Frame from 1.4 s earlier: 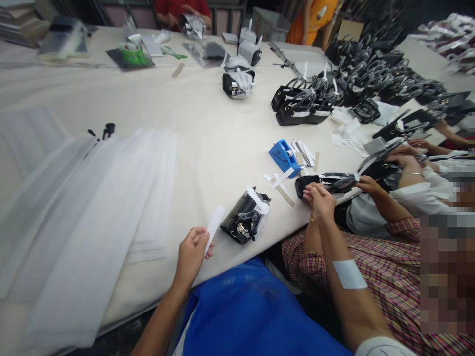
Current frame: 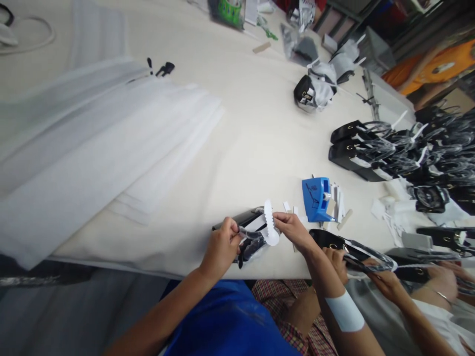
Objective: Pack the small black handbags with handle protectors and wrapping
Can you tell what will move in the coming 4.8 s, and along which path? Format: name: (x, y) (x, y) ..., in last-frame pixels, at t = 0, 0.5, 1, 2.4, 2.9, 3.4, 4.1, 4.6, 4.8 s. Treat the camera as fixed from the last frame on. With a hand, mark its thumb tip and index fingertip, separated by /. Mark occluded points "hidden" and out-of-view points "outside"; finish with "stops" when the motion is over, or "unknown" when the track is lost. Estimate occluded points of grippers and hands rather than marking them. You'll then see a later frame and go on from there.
small black handbag with white handle tie: (249, 235) (251, 237) (250, 232) (251, 235) (246, 238) (245, 238) (235, 217) stops
white cardboard strip: (252, 226) (251, 227) (246, 215) hidden hidden hidden hidden hidden hidden
left hand: (242, 233)/(236, 234) (242, 240)/(241, 221) (227, 225)/(230, 211) (222, 237)/(225, 223) (258, 199)/(258, 195) (262, 206)/(258, 203) (226, 220)/(221, 214) (231, 216)/(232, 215) (232, 218)/(236, 213)
right hand: (269, 220)/(267, 226) (268, 213)/(272, 223) (262, 203)/(268, 212) (247, 189)/(253, 193) (258, 196)/(256, 197) (303, 275)/(295, 275) (266, 248)/(263, 231) (268, 240)/(263, 241) (268, 245)/(265, 245)

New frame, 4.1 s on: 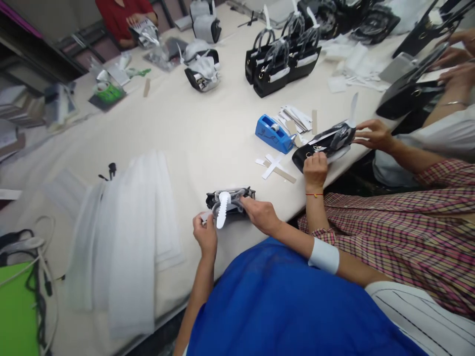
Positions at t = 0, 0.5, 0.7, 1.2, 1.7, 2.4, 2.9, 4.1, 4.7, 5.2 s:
left hand: (210, 214)/(207, 214) (211, 210)/(214, 208) (212, 210)/(215, 205) (213, 215)/(217, 205) (212, 226)/(213, 226) (210, 232)/(209, 233) (211, 221)/(212, 222) (212, 201)/(213, 204) (212, 198)/(213, 199) (214, 194)/(215, 194)
right hand: (245, 206)/(238, 198) (243, 200)/(245, 203) (245, 202)/(247, 204) (243, 204)/(244, 206) (248, 225)/(248, 226) (248, 229)/(249, 229) (250, 218)/(249, 222) (249, 206)/(252, 211) (249, 207)/(250, 212) (246, 205)/(248, 209)

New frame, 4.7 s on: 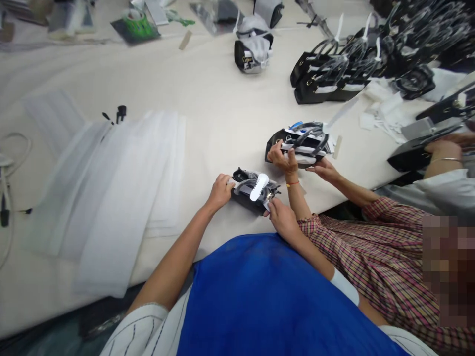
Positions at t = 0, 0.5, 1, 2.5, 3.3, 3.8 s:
small black handbag with white handle tie: (253, 191) (253, 191) (246, 189) (250, 182) (265, 184) (266, 182)
left hand: (232, 183)/(233, 185) (235, 179)/(235, 180) (252, 204)/(258, 198) (237, 183)/(237, 181) (256, 195)/(254, 195) (257, 197)/(256, 196)
right hand: (269, 204)/(267, 209) (268, 201)/(266, 205) (268, 201)/(263, 201) (243, 198)/(235, 196) (265, 199)/(262, 198) (261, 197)/(265, 201)

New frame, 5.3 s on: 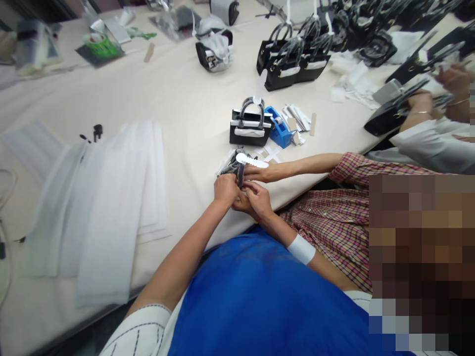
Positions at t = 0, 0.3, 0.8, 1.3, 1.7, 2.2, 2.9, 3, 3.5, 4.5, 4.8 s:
left hand: (235, 183)/(238, 183) (235, 185)/(238, 185) (239, 173)/(238, 179) (245, 176)/(243, 169) (244, 177)/(243, 172) (240, 178)/(240, 177) (237, 185)/(224, 169) (234, 189)/(227, 178) (233, 192)/(237, 184) (240, 172)/(237, 172) (230, 167)/(227, 171)
right hand: (246, 188)/(241, 183) (249, 186)/(245, 180) (256, 164)/(255, 163) (248, 168)/(249, 165) (256, 168)/(253, 166) (259, 166)/(254, 165) (277, 171)/(269, 170) (273, 170)/(266, 168) (261, 166)/(254, 165) (276, 156)/(281, 156) (275, 167)/(279, 162)

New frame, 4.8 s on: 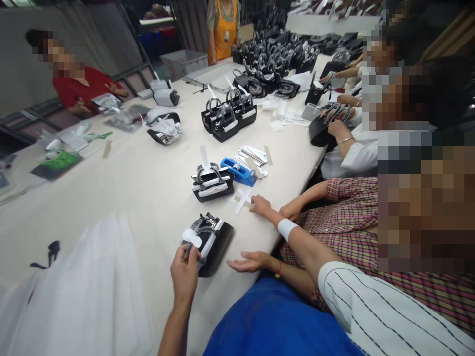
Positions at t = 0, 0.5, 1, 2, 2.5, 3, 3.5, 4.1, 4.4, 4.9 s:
small black handbag with white handle tie: (209, 244) (188, 276) (199, 275) (195, 276) (195, 276) (195, 271) (187, 274) (183, 275) stops
brown-backed cardboard strip: hidden hidden hidden (230, 215) (234, 216) (235, 211) (229, 218) (201, 274) (186, 309) (187, 303)
left hand: (197, 246)/(197, 250) (161, 285)/(169, 292) (181, 267)/(181, 272) (139, 332)/(141, 321) (167, 330)/(166, 325) (203, 288)/(197, 283) (181, 299)/(177, 292) (176, 310)/(193, 301) (191, 302)/(202, 293) (187, 298)/(191, 299)
right hand: (251, 210)/(253, 203) (243, 207)/(241, 203) (243, 209)/(242, 204) (230, 216)/(226, 211) unknown

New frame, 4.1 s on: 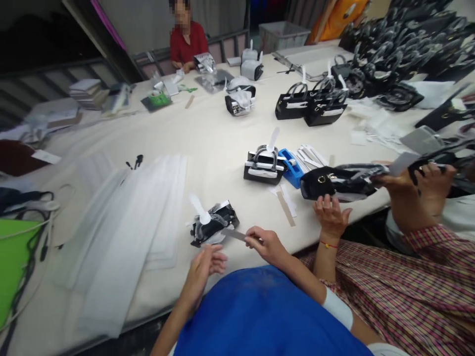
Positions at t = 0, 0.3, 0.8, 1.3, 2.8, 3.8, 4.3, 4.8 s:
brown-backed cardboard strip: (235, 234) (216, 251) (217, 247) (219, 249) (205, 219) (215, 215) (217, 218) (223, 213)
left hand: (210, 247)/(219, 249) (221, 249)/(227, 248) (217, 244)/(218, 246) (213, 257)/(218, 255) (195, 234)/(201, 233) (206, 232)/(198, 239) (209, 242)/(212, 244) (213, 232)/(214, 229)
right hand: (247, 239)/(246, 240) (233, 255)/(228, 256) (221, 251)/(224, 253) (225, 247)/(227, 245) (219, 231)/(215, 230) (232, 222)/(226, 208) (231, 224)/(226, 224) (232, 230)/(226, 221)

